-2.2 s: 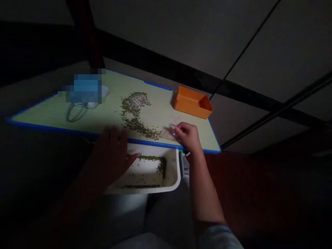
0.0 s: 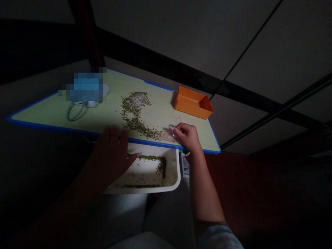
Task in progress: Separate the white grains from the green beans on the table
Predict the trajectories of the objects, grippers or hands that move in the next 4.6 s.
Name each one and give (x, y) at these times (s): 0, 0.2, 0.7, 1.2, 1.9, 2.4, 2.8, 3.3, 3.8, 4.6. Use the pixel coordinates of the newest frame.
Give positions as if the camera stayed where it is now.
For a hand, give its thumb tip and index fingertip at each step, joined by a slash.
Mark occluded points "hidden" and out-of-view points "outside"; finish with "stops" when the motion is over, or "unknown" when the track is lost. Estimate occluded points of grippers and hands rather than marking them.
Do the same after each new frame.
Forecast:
right hand: (170, 128)/(175, 135) (169, 129)/(175, 136) (169, 128)/(174, 136) (171, 127)/(175, 135) (168, 130)/(173, 136) (172, 127)/(178, 135) (172, 126)/(176, 133) (168, 129)/(174, 135) (167, 130)/(173, 136) (176, 136)/(179, 144)

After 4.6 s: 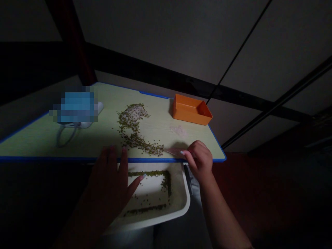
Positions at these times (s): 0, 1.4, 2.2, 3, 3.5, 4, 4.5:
right hand: (182, 150)/(185, 158) (176, 162)/(175, 163) (179, 154)/(180, 156) (180, 159)/(182, 161) (175, 161)/(176, 162) (174, 158)/(176, 160) (174, 158)/(176, 160)

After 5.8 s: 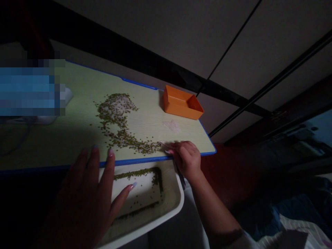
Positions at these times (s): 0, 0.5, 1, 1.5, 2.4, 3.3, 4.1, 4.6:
clear pinkish plastic scraper: (167, 147) (181, 130) (187, 123) (182, 128) (176, 128) (164, 138) (166, 133) (165, 133)
left hand: (130, 184)/(116, 152) (125, 179)/(114, 152) (119, 168)/(107, 146) (121, 168)/(108, 145) (121, 167)/(108, 144) (125, 168)/(111, 144) (121, 163)/(107, 139) (124, 166)/(108, 141)
right hand: (170, 150)/(170, 153) (190, 127)/(187, 134) (196, 118)/(192, 128) (192, 120)/(190, 130) (187, 121)/(185, 130) (170, 131)/(171, 131) (162, 134)/(172, 131) (161, 134)/(171, 129)

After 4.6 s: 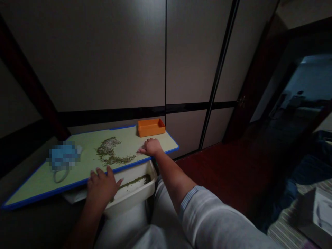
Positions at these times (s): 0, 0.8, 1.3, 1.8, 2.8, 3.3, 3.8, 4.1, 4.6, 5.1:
clear pinkish plastic scraper: (141, 150) (142, 146) (143, 144) (161, 133) (161, 134) (163, 133) (164, 132) (160, 134) (153, 135) (146, 135)
right hand: (137, 151)/(146, 146) (139, 144)/(146, 141) (140, 142)/(146, 140) (163, 127)/(163, 134) (167, 128)/(160, 131) (167, 129)/(160, 133) (168, 127)/(162, 133) (162, 129)/(158, 136) (153, 135)/(153, 136) (146, 132)/(145, 132)

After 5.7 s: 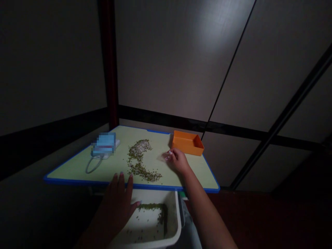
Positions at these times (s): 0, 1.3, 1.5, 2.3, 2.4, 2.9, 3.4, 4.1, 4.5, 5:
clear pinkish plastic scraper: (165, 157) (163, 172) (166, 172) (175, 172) (175, 172) (175, 170) (174, 175) (175, 180) (175, 179) (175, 175)
right hand: (170, 153)/(168, 155) (164, 165)/(160, 166) (168, 166)/(163, 167) (178, 167)/(173, 166) (179, 167)/(174, 166) (180, 167)/(176, 166) (177, 170)/(173, 170) (175, 174)/(173, 172) (175, 174)/(173, 172) (177, 171)/(175, 170)

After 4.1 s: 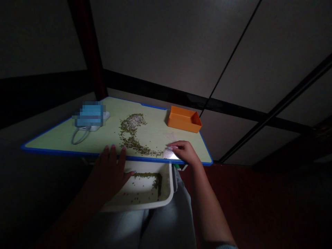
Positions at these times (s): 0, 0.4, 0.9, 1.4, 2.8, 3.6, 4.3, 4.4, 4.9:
clear pinkish plastic scraper: (169, 154) (168, 153) (169, 150) (168, 150) (171, 149) (171, 149) (171, 146) (171, 147) (174, 144)
right hand: (169, 148)/(167, 147) (169, 149)/(167, 147) (171, 146)/(169, 145) (170, 146)/(168, 145) (173, 145)/(171, 145) (173, 145)/(171, 146) (175, 143)/(173, 143) (174, 143)/(172, 144) (177, 142)/(175, 142)

